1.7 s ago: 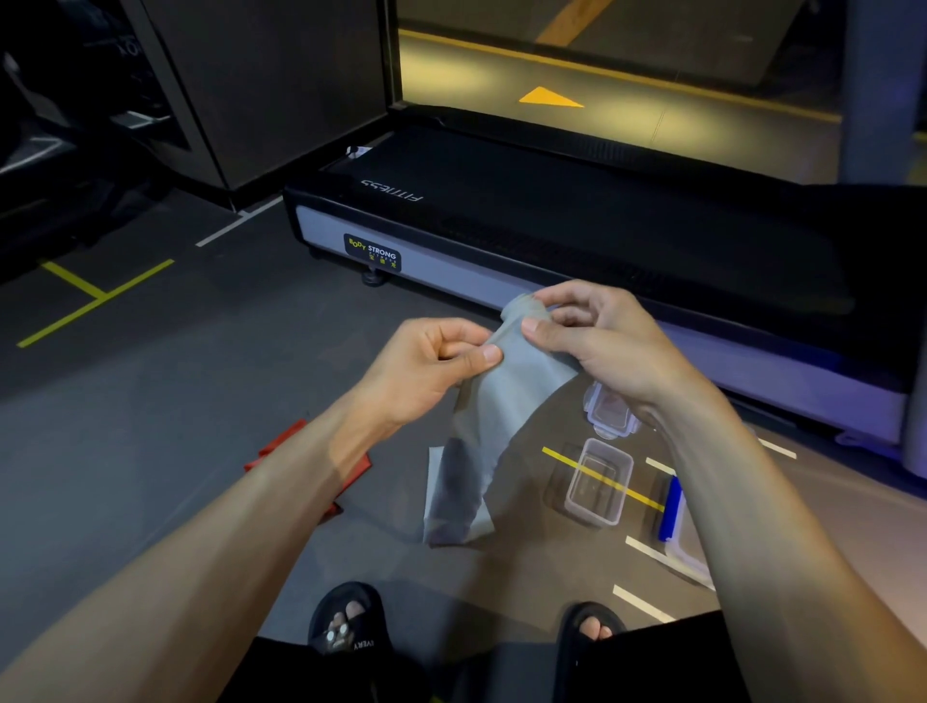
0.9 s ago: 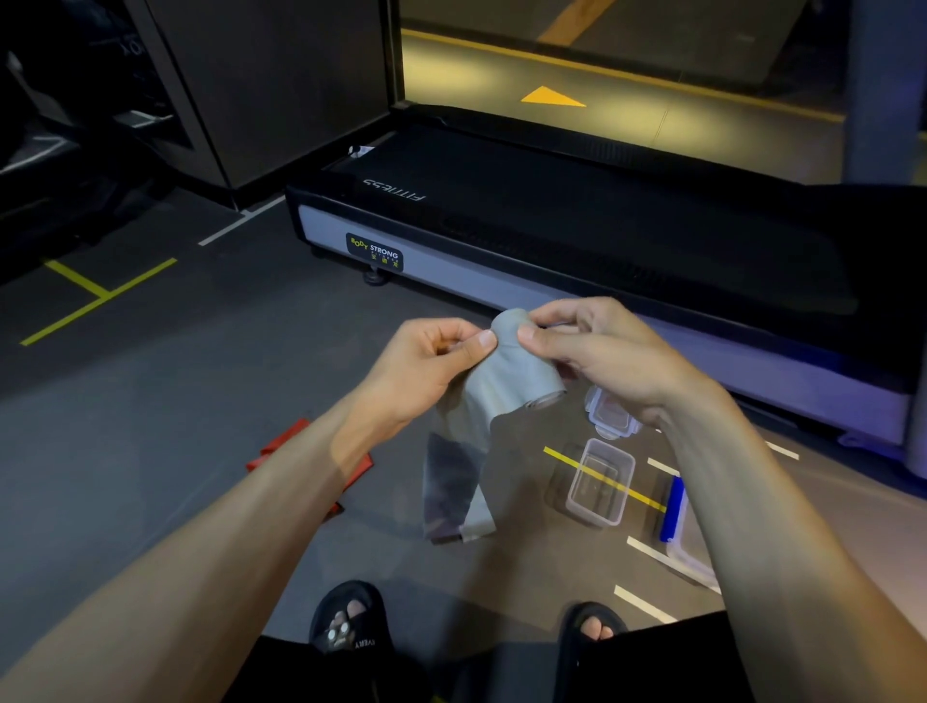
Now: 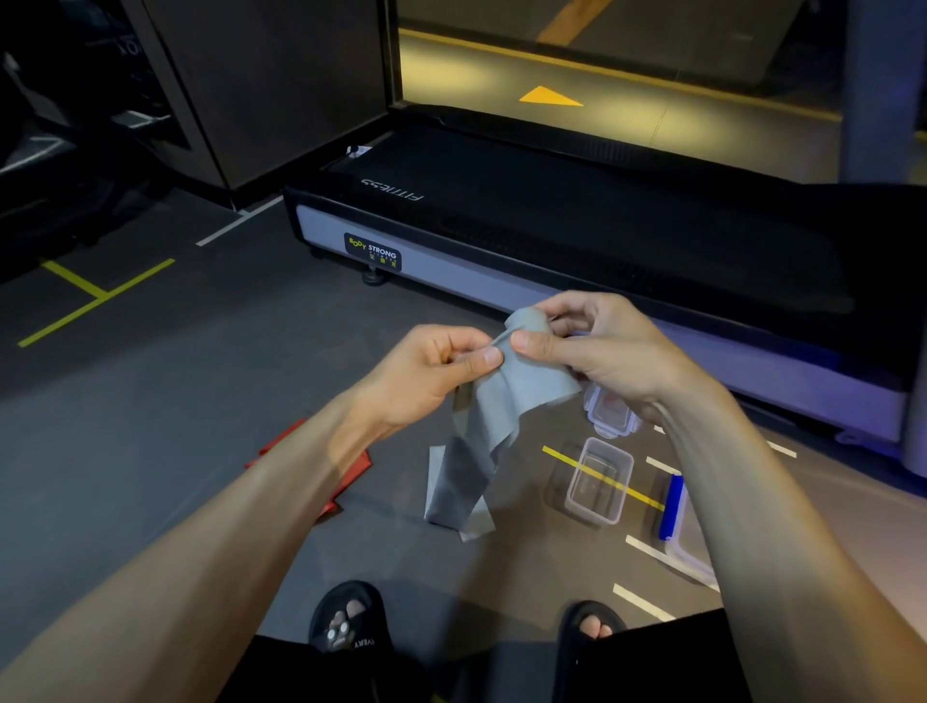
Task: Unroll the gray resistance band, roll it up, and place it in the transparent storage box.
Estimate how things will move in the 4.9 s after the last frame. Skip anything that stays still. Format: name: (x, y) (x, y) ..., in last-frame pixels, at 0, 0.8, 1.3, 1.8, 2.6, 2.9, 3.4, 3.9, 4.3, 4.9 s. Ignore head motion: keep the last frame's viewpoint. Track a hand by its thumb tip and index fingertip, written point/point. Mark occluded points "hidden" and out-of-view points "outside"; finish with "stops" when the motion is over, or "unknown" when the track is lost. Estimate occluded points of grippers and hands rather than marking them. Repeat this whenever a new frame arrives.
gray resistance band: (513, 383) (504, 381) (498, 381) (506, 375) (512, 376) (507, 374) (505, 371) (503, 370) (502, 370) (492, 385)
left hand: (500, 352)/(506, 370) (499, 346)/(493, 360) (496, 337)/(479, 367) (503, 337)/(494, 363) (500, 352)/(493, 362) (498, 349)/(487, 358) (489, 352)/(486, 364) (491, 338)/(482, 356) (488, 345)/(485, 358) (490, 343)/(475, 363)
right hand: (511, 341)/(522, 325) (516, 329)/(500, 324) (509, 332)/(494, 334) (520, 328)/(497, 327) (523, 322)/(505, 323) (516, 323)/(489, 321) (513, 325)/(502, 319) (520, 322)/(492, 323) (504, 334)/(498, 332) (491, 343)/(480, 343)

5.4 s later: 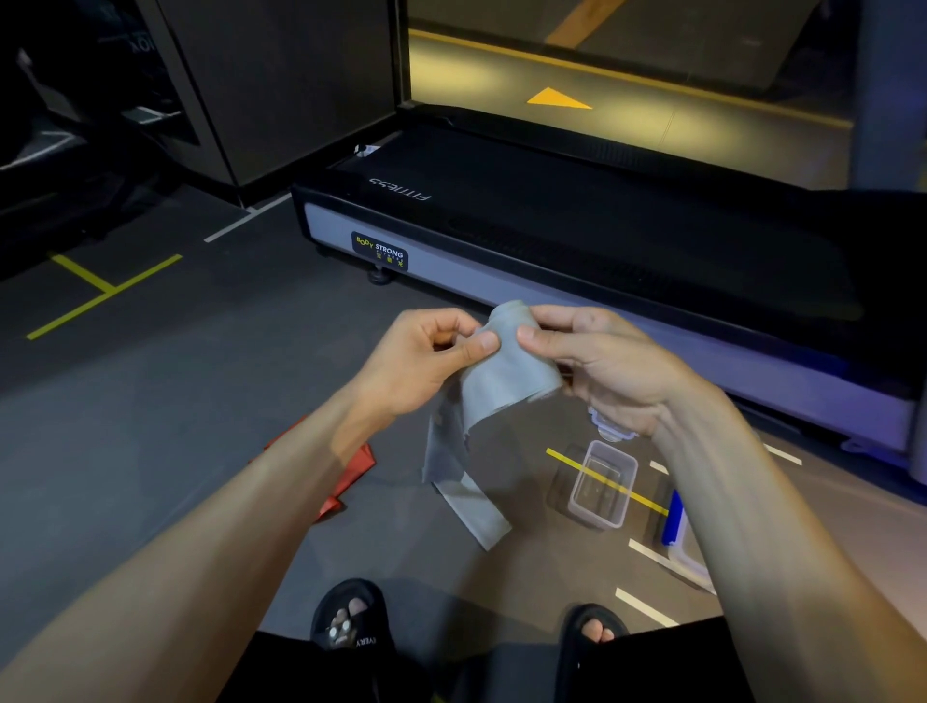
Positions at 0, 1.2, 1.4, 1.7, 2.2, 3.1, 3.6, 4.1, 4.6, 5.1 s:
left hand: (497, 336)/(487, 352) (502, 336)/(469, 367) (505, 332)/(479, 364) (505, 338)/(481, 366) (507, 338)/(480, 368) (500, 340)/(505, 357) (502, 334)/(499, 357) (506, 327)/(463, 369) (506, 328)/(481, 368) (504, 315)/(481, 360)
right hand: (518, 339)/(497, 327) (501, 354)/(491, 347) (509, 344)/(497, 346) (507, 340)/(492, 343) (530, 323)/(525, 310) (521, 324)/(528, 302) (530, 313)/(534, 308) (507, 329)/(501, 328) (519, 312)/(512, 325) (518, 324)/(514, 304)

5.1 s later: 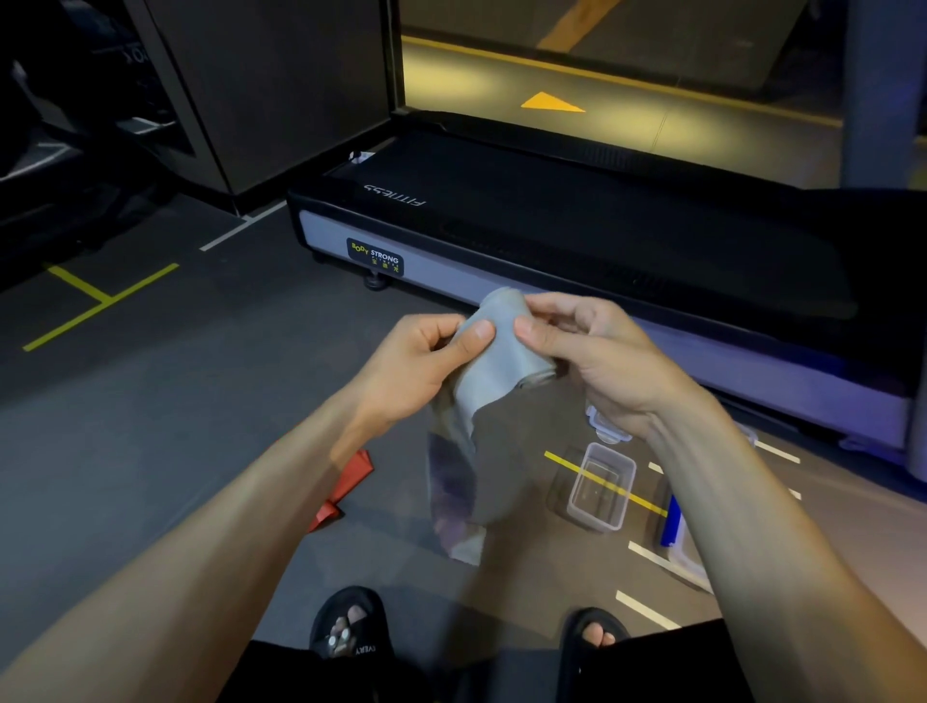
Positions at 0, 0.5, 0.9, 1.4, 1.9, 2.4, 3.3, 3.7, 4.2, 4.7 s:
gray resistance band: (497, 361) (499, 372) (513, 373) (510, 369) (494, 379) (508, 362) (508, 358) (506, 389) (509, 366) (512, 369)
left hand: (494, 321)/(473, 366) (497, 326)/(479, 367) (498, 342)/(487, 380) (492, 339)/(487, 368) (490, 335)/(480, 366) (491, 331)/(491, 363) (488, 332)/(475, 362) (501, 346)/(494, 369) (493, 329)/(479, 365) (497, 339)/(493, 364)
right hand: (508, 329)/(505, 310) (504, 332)/(505, 304) (507, 331)/(528, 290) (516, 320)/(529, 310) (484, 335)/(494, 344) (517, 302)/(514, 321) (524, 304)/(511, 316) (494, 344)/(494, 340) (512, 314)/(510, 334) (508, 326)/(512, 325)

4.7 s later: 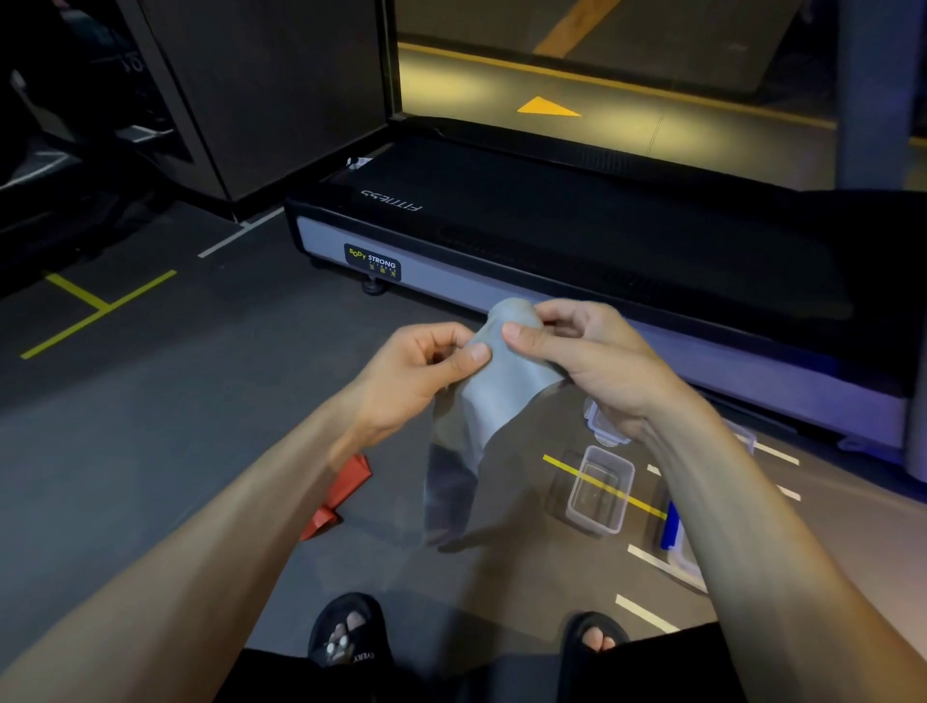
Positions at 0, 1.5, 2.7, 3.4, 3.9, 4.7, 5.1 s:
right hand: (501, 331)/(506, 329) (510, 327)/(510, 321) (519, 320)/(510, 346) (518, 308)/(501, 332) (502, 327)/(500, 318) (519, 313)/(502, 343) (512, 315)/(488, 344)

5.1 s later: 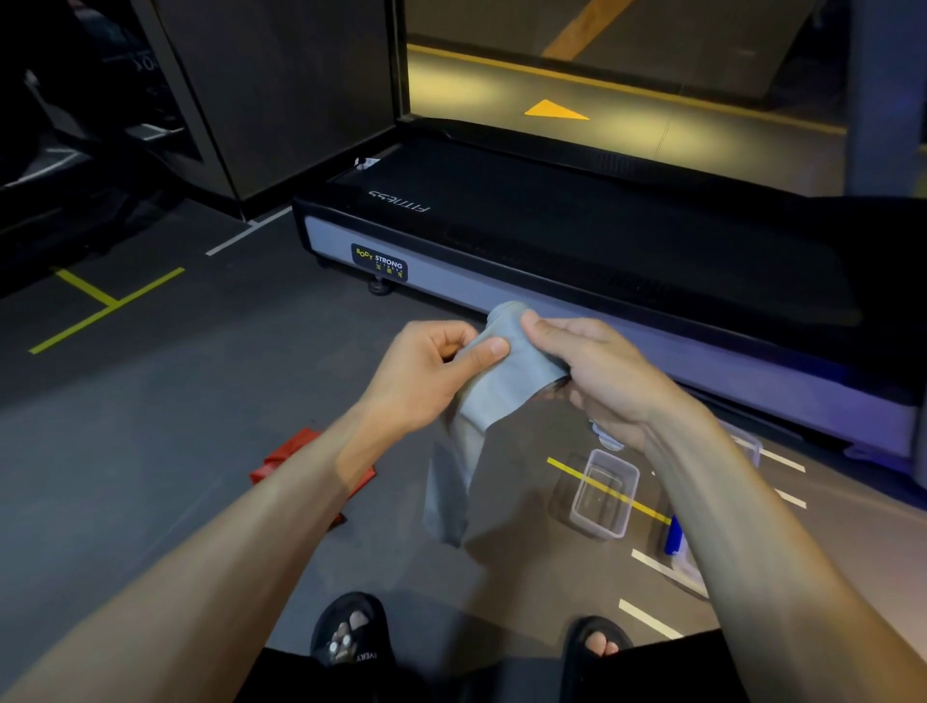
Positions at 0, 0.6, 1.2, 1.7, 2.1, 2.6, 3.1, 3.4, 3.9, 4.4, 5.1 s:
gray resistance band: (508, 371) (510, 368) (519, 370) (506, 389) (511, 373) (504, 385) (516, 375) (509, 368) (514, 364) (498, 386) (508, 366)
left hand: (504, 342)/(481, 375) (503, 339)/(484, 367) (512, 350)/(479, 379) (515, 347)/(480, 377) (505, 341)/(483, 371) (500, 348)/(482, 377) (500, 350)/(495, 377) (502, 344)/(485, 374) (504, 342)/(477, 373) (505, 351)/(459, 385) (505, 337)/(488, 367)
right hand: (523, 318)/(499, 345) (524, 317)/(508, 342) (525, 316)/(516, 330) (511, 332)/(499, 352) (529, 319)/(517, 333) (509, 344)/(499, 347) (523, 328)/(528, 331) (520, 317)/(512, 350) (527, 317)/(521, 322) (499, 350)/(502, 343) (529, 313)/(508, 351)

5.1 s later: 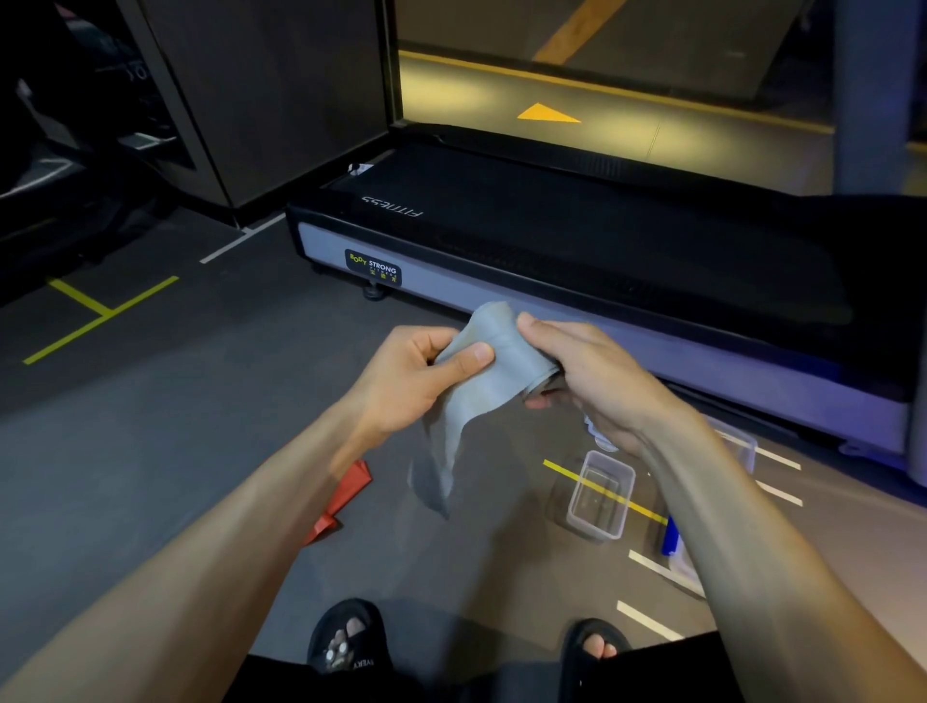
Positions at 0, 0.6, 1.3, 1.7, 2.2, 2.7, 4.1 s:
gray resistance band: (495, 370) (491, 367) (494, 369) (492, 384) (508, 378) (501, 368) (487, 389)
left hand: (492, 341)/(477, 370) (482, 337)/(480, 358) (490, 337)/(478, 363) (498, 340)/(457, 376) (502, 345)/(477, 376) (496, 343)/(481, 374) (494, 355)/(451, 387)
right hand: (516, 316)/(496, 355) (513, 326)/(504, 326) (514, 330)/(511, 314) (501, 328)/(497, 327) (522, 308)/(502, 339) (509, 312)/(515, 316) (507, 345)/(497, 336)

